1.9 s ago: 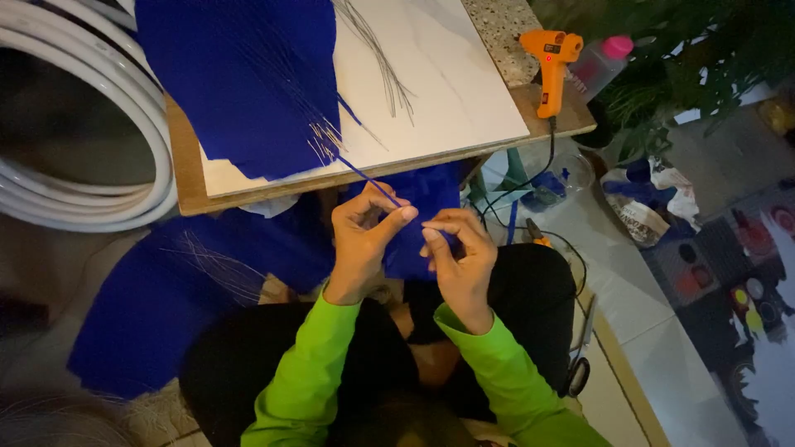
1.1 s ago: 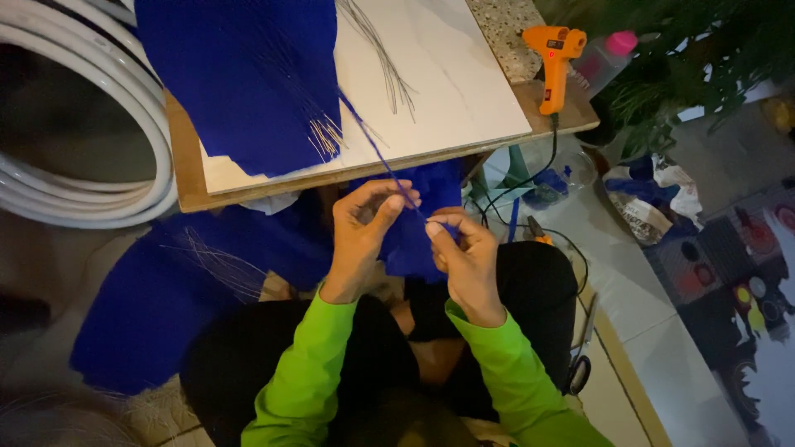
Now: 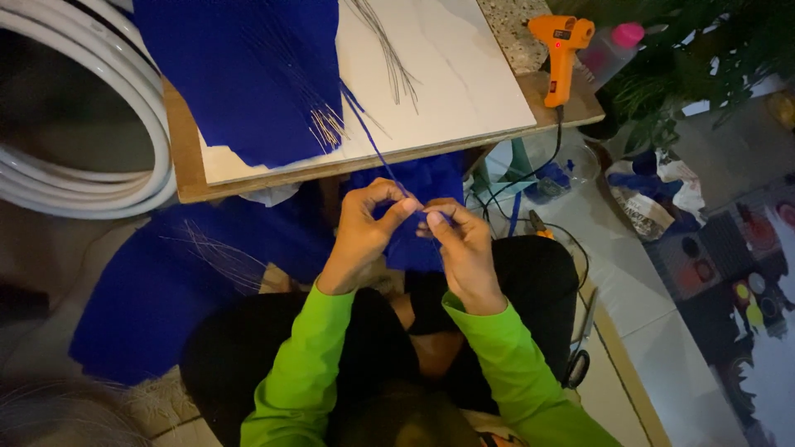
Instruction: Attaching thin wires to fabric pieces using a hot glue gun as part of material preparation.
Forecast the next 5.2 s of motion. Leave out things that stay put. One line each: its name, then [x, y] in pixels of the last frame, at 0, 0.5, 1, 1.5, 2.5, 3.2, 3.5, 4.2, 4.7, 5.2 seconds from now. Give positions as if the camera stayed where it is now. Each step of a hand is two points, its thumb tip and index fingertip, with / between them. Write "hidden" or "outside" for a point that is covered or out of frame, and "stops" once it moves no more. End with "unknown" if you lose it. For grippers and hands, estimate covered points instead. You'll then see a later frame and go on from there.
orange hot glue gun: [562, 46] [562, 46] [562, 46] [562, 46] [562, 46] [562, 46] [562, 46] [562, 46] [554, 41] [614, 127]
thin wire wrapped in blue fabric: [389, 171] [398, 169] [402, 162] [394, 168] [400, 164] [397, 163] [391, 168] [383, 172] [366, 167] [352, 187]
left hand: [414, 203]/[408, 216] [420, 197]/[411, 202] [424, 204]/[425, 206] [419, 198]/[415, 205] [427, 199]/[422, 199] [423, 201]/[418, 203] [421, 198]/[414, 202] [408, 196]/[402, 201] [393, 192]/[389, 192] [368, 199]/[359, 200]
right hand: [429, 214]/[424, 215] [427, 215]/[426, 212] [431, 215]/[430, 214] [436, 213]/[430, 214] [430, 206]/[434, 206] [436, 210]/[430, 211] [425, 211]/[426, 206] [435, 199]/[437, 200] [535, 61]/[549, 57] [553, 145]/[544, 130]

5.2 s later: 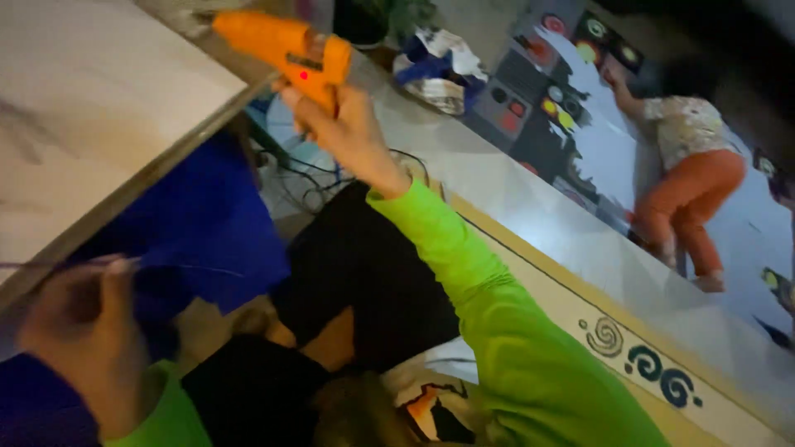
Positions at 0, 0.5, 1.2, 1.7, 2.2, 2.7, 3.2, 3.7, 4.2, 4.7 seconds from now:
orange hot glue gun: [301, 62] [283, 233] [212, 291] [220, 289] [221, 291] [222, 290] [230, 285] [240, 283] [265, 248] outside
thin wire wrapped in blue fabric: [87, 263] [108, 243] [101, 242] [102, 244] [106, 244] [95, 248] [98, 247] [96, 248] [101, 245] [95, 241]
left hand: [123, 264]/[112, 270] [151, 240]/[151, 252] [143, 247]/[145, 257] [143, 249]/[145, 261] [146, 251]/[145, 260] [131, 251]/[135, 260] [134, 251]/[139, 260] [131, 251]/[136, 260] [139, 247]/[141, 257] [145, 260]/[141, 259]
right hand: [291, 102]/[279, 88] [316, 228]/[320, 236] [278, 271]/[280, 278] [281, 270]/[302, 279] [284, 269]/[312, 283] [280, 272]/[317, 277] [285, 270]/[315, 269] [291, 269]/[318, 266] [323, 223]/[310, 243] outside

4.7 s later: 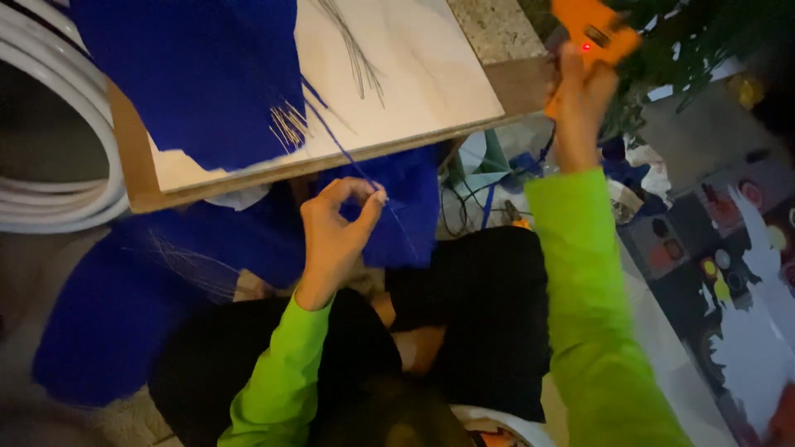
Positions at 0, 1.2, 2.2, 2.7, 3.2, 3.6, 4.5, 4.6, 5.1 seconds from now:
orange hot glue gun: [591, 37] [527, 44] stops
left hand: [378, 198]/[376, 197] [375, 189]/[371, 193] [382, 192]/[383, 190] [396, 201]/[385, 201] [389, 198]/[384, 200] [394, 209]/[391, 206] [394, 197]/[394, 192] [399, 207]/[402, 202] [395, 205]/[388, 210]
right hand: [570, 52]/[568, 55] [398, 203]/[391, 201] [411, 205]/[404, 211] [414, 204]/[407, 208] [409, 210]/[399, 219] [414, 213]/[403, 221] [408, 215]/[398, 225] [414, 214]/[408, 226] [412, 212]/[404, 223]

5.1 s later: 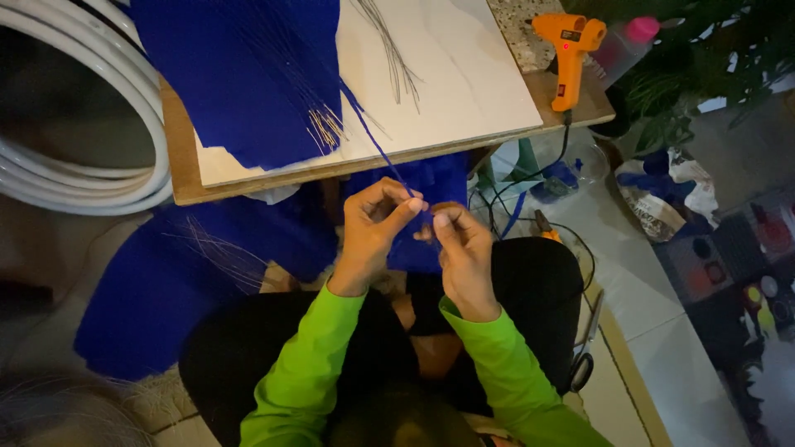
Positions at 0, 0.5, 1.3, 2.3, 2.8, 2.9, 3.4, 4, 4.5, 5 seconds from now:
thin wire wrapped in blue fabric: [395, 171] [407, 169] [404, 169] [411, 165] [408, 174] [410, 173] [405, 169] [402, 174] stops
left hand: [423, 204]/[416, 209] [430, 200]/[419, 206] [425, 197]/[414, 207] [435, 207]/[436, 201] [433, 204]/[424, 211] [432, 201]/[424, 210] [434, 197]/[427, 206] [433, 201]/[432, 212] [431, 202]/[428, 211] [422, 194]/[417, 204]
right hand: [440, 211]/[431, 222] [437, 216]/[434, 220] [436, 217]/[434, 215] [437, 221]/[440, 223] [441, 225]/[437, 219] [444, 224]/[439, 222] [442, 216]/[444, 214] [444, 216]/[446, 219] [441, 214]/[442, 215] [486, 198]/[486, 186]

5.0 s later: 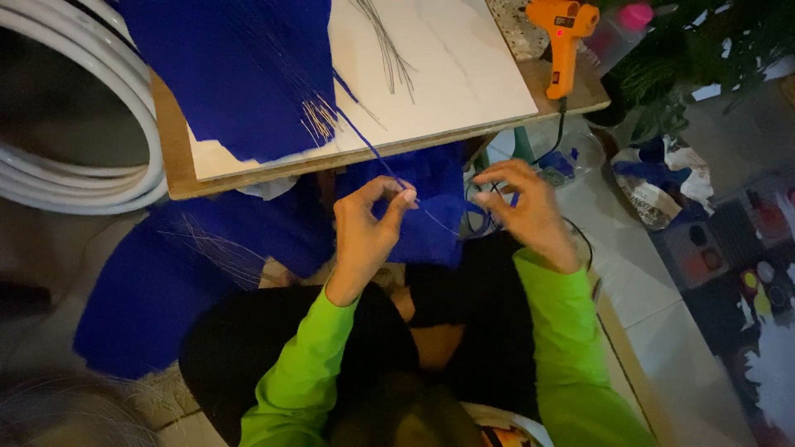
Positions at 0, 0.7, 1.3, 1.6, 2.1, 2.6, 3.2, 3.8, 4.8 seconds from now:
orange hot glue gun: [563, 32] [564, 32] [497, 231] [489, 232] [491, 234] [488, 234] [491, 234] [491, 239] [630, 75]
thin wire wrapped in blue fabric: [389, 170] [369, 164] [370, 173] [373, 174] [374, 175] [374, 174] [375, 173] [375, 172] [380, 167]
left hand: [413, 190]/[408, 199] [396, 188]/[396, 188] [387, 179]/[387, 187] [393, 182]/[392, 190] [396, 183]/[392, 191] [396, 184]/[392, 192] [397, 184]/[393, 192] [398, 183]/[394, 194] [401, 200]/[400, 199]
right hand: [478, 193]/[477, 180] [545, 65]/[547, 58] [487, 248]/[489, 251] [476, 250]/[481, 253] [482, 252]/[504, 264] [474, 251]/[502, 264] [478, 252]/[501, 262] [476, 256]/[501, 257] [612, 89]/[609, 79]

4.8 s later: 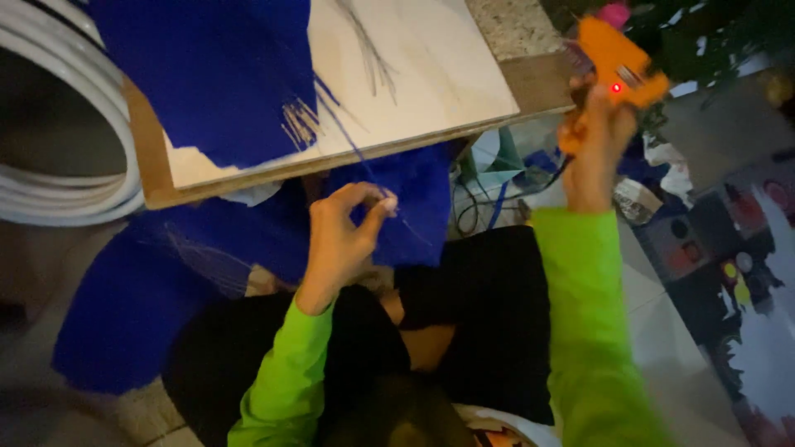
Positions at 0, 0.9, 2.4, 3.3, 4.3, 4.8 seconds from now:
orange hot glue gun: [616, 75] [533, 47] stops
thin wire wrapped in blue fabric: [368, 170] [366, 175] [374, 173] [381, 176] [374, 177] [388, 180]
left hand: [391, 204]/[390, 203] [391, 196]/[387, 211] [410, 189]/[399, 203] [409, 201]/[407, 203] [411, 201]/[393, 210] [420, 214]/[415, 210]
right hand: [598, 89]/[596, 79] [459, 173]/[435, 170] [434, 205]/[417, 217] [430, 206]/[416, 211] [427, 218]/[409, 219] [440, 210]/[427, 221]

